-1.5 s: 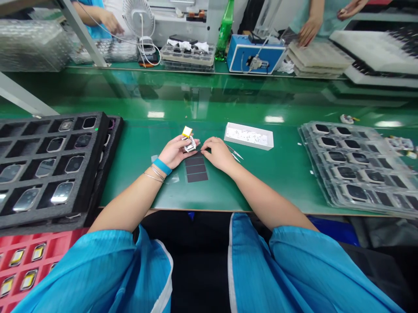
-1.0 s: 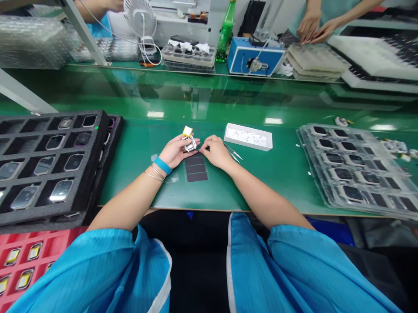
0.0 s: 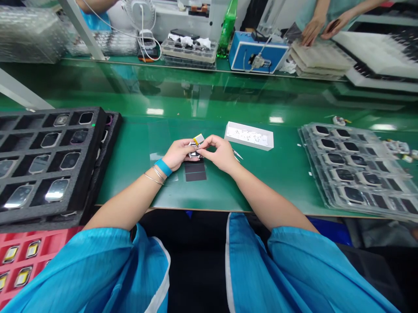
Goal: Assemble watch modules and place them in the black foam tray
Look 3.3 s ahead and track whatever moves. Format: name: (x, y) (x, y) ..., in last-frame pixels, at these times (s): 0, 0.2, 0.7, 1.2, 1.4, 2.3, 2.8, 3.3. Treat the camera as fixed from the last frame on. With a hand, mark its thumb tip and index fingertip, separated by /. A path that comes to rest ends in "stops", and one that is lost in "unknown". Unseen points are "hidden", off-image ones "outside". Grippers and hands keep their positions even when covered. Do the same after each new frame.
smartwatch module with yellow battery: (195, 152) (194, 153) (193, 152) (196, 151) (198, 150) (194, 145) (196, 146) (187, 136)
left hand: (201, 148)/(201, 145) (200, 149)/(201, 145) (200, 148)/(201, 145) (199, 149)/(202, 144) (201, 152)/(205, 145) (198, 147)/(200, 137) (202, 149)/(202, 143) (193, 142)/(190, 128)
right hand: (198, 150)/(203, 149) (197, 151)/(203, 149) (198, 152)/(201, 152) (199, 143)/(202, 139) (203, 139)/(204, 141) (199, 149)/(197, 141) (195, 152)/(193, 139) (206, 138)/(207, 131)

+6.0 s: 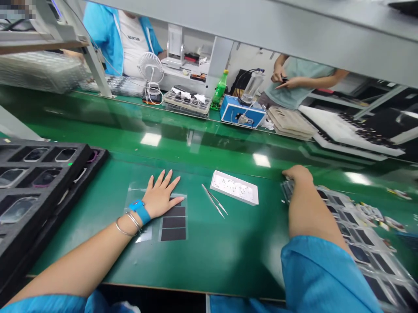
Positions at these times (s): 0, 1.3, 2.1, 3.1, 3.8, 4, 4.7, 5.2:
smartwatch module with yellow battery: hidden (170, 261) (178, 267) (180, 239) (171, 255) (172, 270) (182, 254) (148, 225)
left hand: (182, 196)/(179, 177) (180, 213)/(184, 187) (181, 203)/(184, 180) (186, 207)/(185, 185) (175, 195)/(177, 176) (177, 198)/(181, 180) (185, 205)/(191, 194) (174, 185)/(175, 183)

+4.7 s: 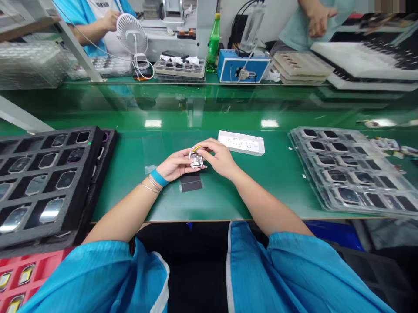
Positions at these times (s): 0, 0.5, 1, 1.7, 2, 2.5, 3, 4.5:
smartwatch module with yellow battery: (196, 160) (180, 153) (180, 154) (180, 155) (185, 158) (188, 163) (187, 161) (188, 154)
left hand: (196, 161)/(200, 152) (183, 149)/(184, 147) (182, 149)/(183, 148) (183, 150)/(182, 148) (189, 153)/(189, 151) (194, 157)/(192, 156) (194, 156)/(192, 155) (192, 154)/(193, 147)
right hand: (197, 150)/(193, 150) (193, 151)/(190, 151) (192, 160)/(190, 162) (191, 161)/(191, 162) (195, 153)/(198, 155) (189, 160)/(197, 155) (191, 161)/(193, 160) (192, 158)/(191, 153)

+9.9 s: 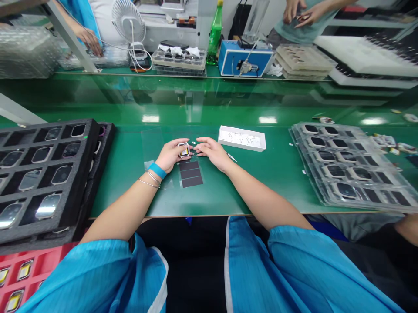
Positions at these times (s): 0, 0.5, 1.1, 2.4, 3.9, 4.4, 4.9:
smartwatch module with yellow battery: (184, 150) (183, 150) (183, 150) (183, 150) (183, 141) (186, 146) (182, 141)
left hand: (190, 145)/(189, 141) (189, 145)/(189, 141) (190, 146)/(189, 142) (189, 146)/(188, 141) (186, 143)/(185, 129) (194, 154)/(190, 132) (192, 147)/(184, 129)

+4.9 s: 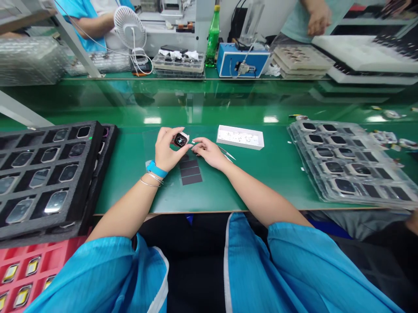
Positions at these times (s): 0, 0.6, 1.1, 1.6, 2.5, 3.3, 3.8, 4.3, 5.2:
smartwatch module with yellow battery: (181, 140) (31, 180) (14, 208) outside hidden hidden hidden hidden hidden
smartwatch module with yellow battery: (300, 117) (300, 117) (300, 117) (300, 117) (300, 117) (300, 117) hidden hidden (177, 137)
left hand: (191, 145)/(183, 129) (62, 175)/(29, 163) (33, 199)/(21, 199) outside outside (184, 145)/(178, 126) (187, 156)/(184, 142) (187, 156)/(184, 141) (192, 143)/(193, 137)
right hand: (192, 148)/(192, 142) (191, 153)/(190, 147) (189, 155)/(190, 148) (189, 156)/(189, 149) (189, 156)/(188, 150) (198, 145)/(194, 139) unknown

